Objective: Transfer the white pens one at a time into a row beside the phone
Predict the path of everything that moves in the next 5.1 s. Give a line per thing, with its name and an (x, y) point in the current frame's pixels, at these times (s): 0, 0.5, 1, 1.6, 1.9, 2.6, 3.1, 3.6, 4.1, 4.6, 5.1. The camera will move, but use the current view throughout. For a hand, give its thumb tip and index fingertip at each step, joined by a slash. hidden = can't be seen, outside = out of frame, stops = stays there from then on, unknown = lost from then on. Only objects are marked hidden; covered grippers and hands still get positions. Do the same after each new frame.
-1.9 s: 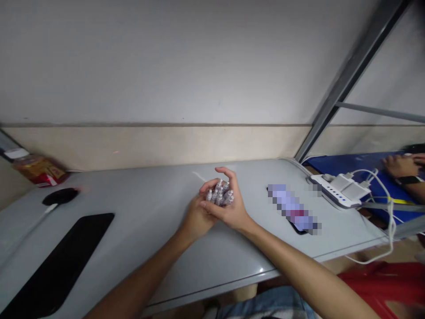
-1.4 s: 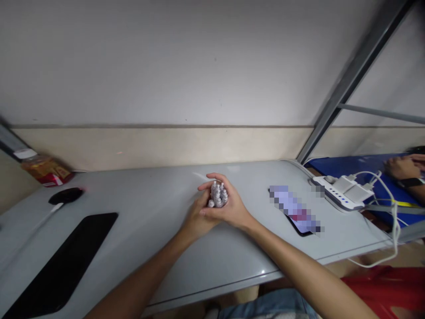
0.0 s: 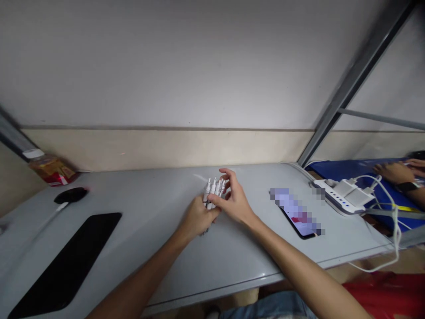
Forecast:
bunch of white pens: (213, 197) (208, 200) (194, 213) (194, 210) (195, 209) (197, 211) (197, 212) (196, 212) (195, 213) (194, 213) (189, 213)
left hand: (219, 209)/(220, 210) (218, 209)/(213, 199) (200, 201)/(194, 199) (197, 197)/(187, 189) (197, 195)/(191, 188) (206, 202)/(207, 192) (207, 207)/(207, 193) (207, 207)/(206, 193) (208, 208)/(206, 195) (209, 210)/(207, 195) (202, 210)/(202, 193)
right hand: (209, 198)/(220, 172) (208, 186)/(210, 187) (190, 191)/(194, 196) (204, 198)/(204, 189) (206, 204)/(206, 191) (208, 203)/(204, 194) (208, 205)/(202, 191) (205, 205)/(202, 192) (208, 206)/(201, 195) (205, 207)/(202, 195) (220, 210)/(211, 207)

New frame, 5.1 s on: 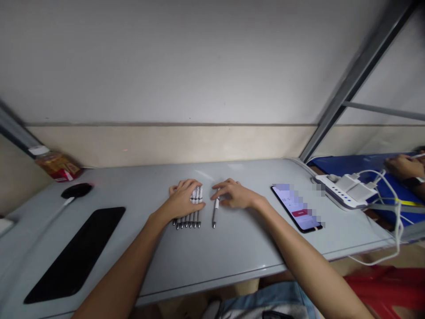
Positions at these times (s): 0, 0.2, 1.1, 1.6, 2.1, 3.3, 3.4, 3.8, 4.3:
white pen with grey grip: (216, 208) (215, 207) (218, 195) (215, 195) (222, 201) (215, 194) (214, 193) (215, 192) (218, 188)
left hand: (203, 204)/(203, 189) (202, 203)/(201, 187) (214, 197)/(216, 199) (206, 196)/(209, 203) (211, 200)/(214, 207) (212, 193)/(211, 200) (212, 192)/(211, 200) (214, 195)/(214, 197) (213, 192)/(219, 189)
right hand: (221, 205)/(211, 201) (222, 204)/(218, 203) (221, 200)/(225, 208) (221, 198)/(222, 198) (221, 208)/(234, 211) (220, 197)/(217, 193) (219, 196)/(216, 194) (224, 193)/(218, 192) (230, 188)/(224, 189)

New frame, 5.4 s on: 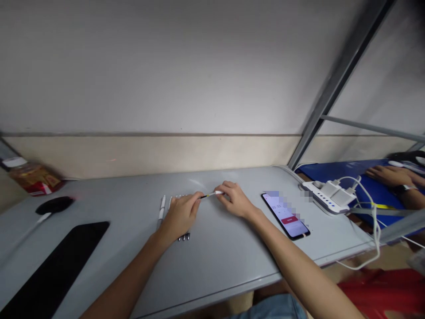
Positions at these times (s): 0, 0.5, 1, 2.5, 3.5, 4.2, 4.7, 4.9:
white pen with grey grip: (209, 195) (207, 201) (206, 202) (205, 203) (234, 193) stops
left hand: (199, 201)/(205, 198) (204, 203)/(206, 204) (204, 204)/(204, 209) (202, 205)/(203, 209) (189, 196)/(188, 192) (184, 200)/(177, 199) (190, 202)/(189, 197) (193, 207)/(192, 202)
right hand: (219, 195)/(215, 194) (211, 202)/(208, 199) (209, 204)/(208, 204) (210, 205)/(210, 205) (232, 177)/(229, 177) stops

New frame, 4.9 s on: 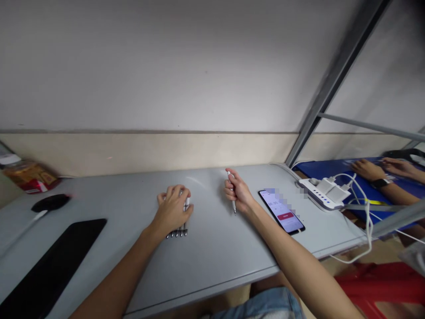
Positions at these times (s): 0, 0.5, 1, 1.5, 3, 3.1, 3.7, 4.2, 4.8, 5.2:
white pen with grey grip: (232, 192) (232, 192) (230, 207) (235, 207) (235, 211) stops
white pen with grey grip: (187, 214) (187, 214) (189, 212) (193, 212) (198, 199) (198, 199) (199, 195) (200, 197) (202, 195) (208, 189)
left hand: (190, 204)/(190, 199) (189, 202)/(188, 199) (191, 204)/(188, 199) (196, 209)/(188, 216) (191, 200)/(193, 206) (189, 200)/(192, 206) (196, 199)/(196, 202) (196, 200)/(197, 202) (196, 199)/(199, 199) (192, 197)/(197, 195)
right hand: (229, 175)/(227, 171) (228, 175)/(228, 175) (224, 192)/(223, 191) (230, 194)/(229, 193) (210, 198)/(212, 208) (210, 198)/(210, 205) (211, 196)/(210, 196) (213, 199)/(211, 195) (218, 194)/(213, 195) (225, 188)/(219, 186)

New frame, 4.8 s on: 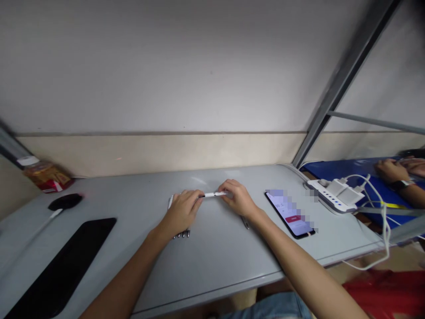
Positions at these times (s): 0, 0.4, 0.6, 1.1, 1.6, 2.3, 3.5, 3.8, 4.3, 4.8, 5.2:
white pen with grey grip: (208, 195) (213, 189) (211, 192) (207, 197) (206, 196) (205, 196) (238, 190) (240, 189) (240, 190) (240, 188) (247, 203)
left hand: (202, 200)/(205, 199) (198, 197)/(203, 195) (199, 198)/(203, 196) (202, 200)/(204, 201) (201, 199)/(202, 202) (200, 199)/(202, 202) (191, 197)/(192, 195) (191, 201)/(189, 199) (197, 203)/(194, 203) (199, 206)/(198, 205) (200, 208)/(200, 206)
right hand: (223, 195)/(219, 195) (231, 188)/(224, 186) (226, 191)/(219, 189) (220, 193)/(221, 203) (222, 197)/(221, 196) (220, 198)/(219, 194) (236, 175)/(233, 172) (239, 173)/(236, 167) (238, 173)/(236, 168) (239, 172)/(237, 172) (239, 186)/(239, 188)

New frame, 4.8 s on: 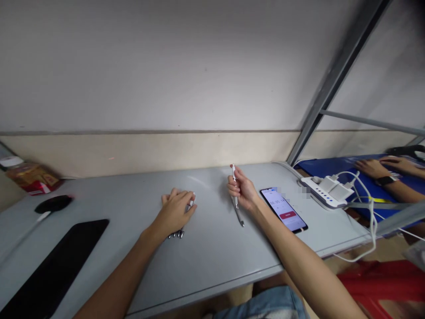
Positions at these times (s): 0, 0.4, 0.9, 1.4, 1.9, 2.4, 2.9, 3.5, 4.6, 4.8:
white pen with grey grip: (235, 187) (242, 201) (243, 207) stops
white pen with grey grip: (187, 212) (189, 210) (189, 211) (190, 211) (193, 210) (202, 198) stops
left hand: (195, 205)/(194, 205) (196, 207)/(196, 206) (195, 208)/(196, 205) (195, 208)/(196, 205) (197, 208)/(199, 204) (202, 201)/(203, 202) (192, 199)/(194, 205) (194, 198)/(194, 204) stops
right hand: (234, 171)/(233, 170) (234, 185)/(235, 187) (239, 193)/(236, 194) (238, 194)/(235, 195) (234, 187)/(231, 185) (214, 195)/(214, 200) (216, 190)/(221, 203) (215, 192)/(213, 194) stops

